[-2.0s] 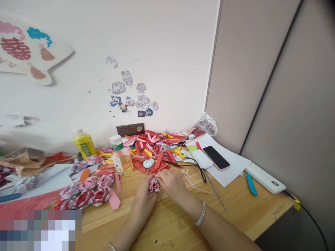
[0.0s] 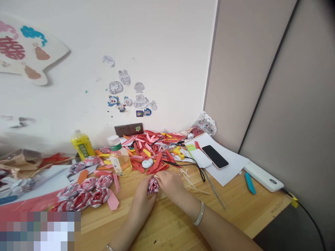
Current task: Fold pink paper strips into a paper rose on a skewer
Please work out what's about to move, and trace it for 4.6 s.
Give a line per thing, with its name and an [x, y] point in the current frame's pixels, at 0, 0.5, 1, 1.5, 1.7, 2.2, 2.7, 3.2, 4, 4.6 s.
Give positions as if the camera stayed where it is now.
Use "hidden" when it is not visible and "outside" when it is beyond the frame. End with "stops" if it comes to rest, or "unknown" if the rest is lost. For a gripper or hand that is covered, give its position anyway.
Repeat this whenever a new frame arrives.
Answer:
thin wooden skewer: [189, 188] [190, 187] [189, 186] [189, 186] [189, 186] [188, 185] [186, 177] stops

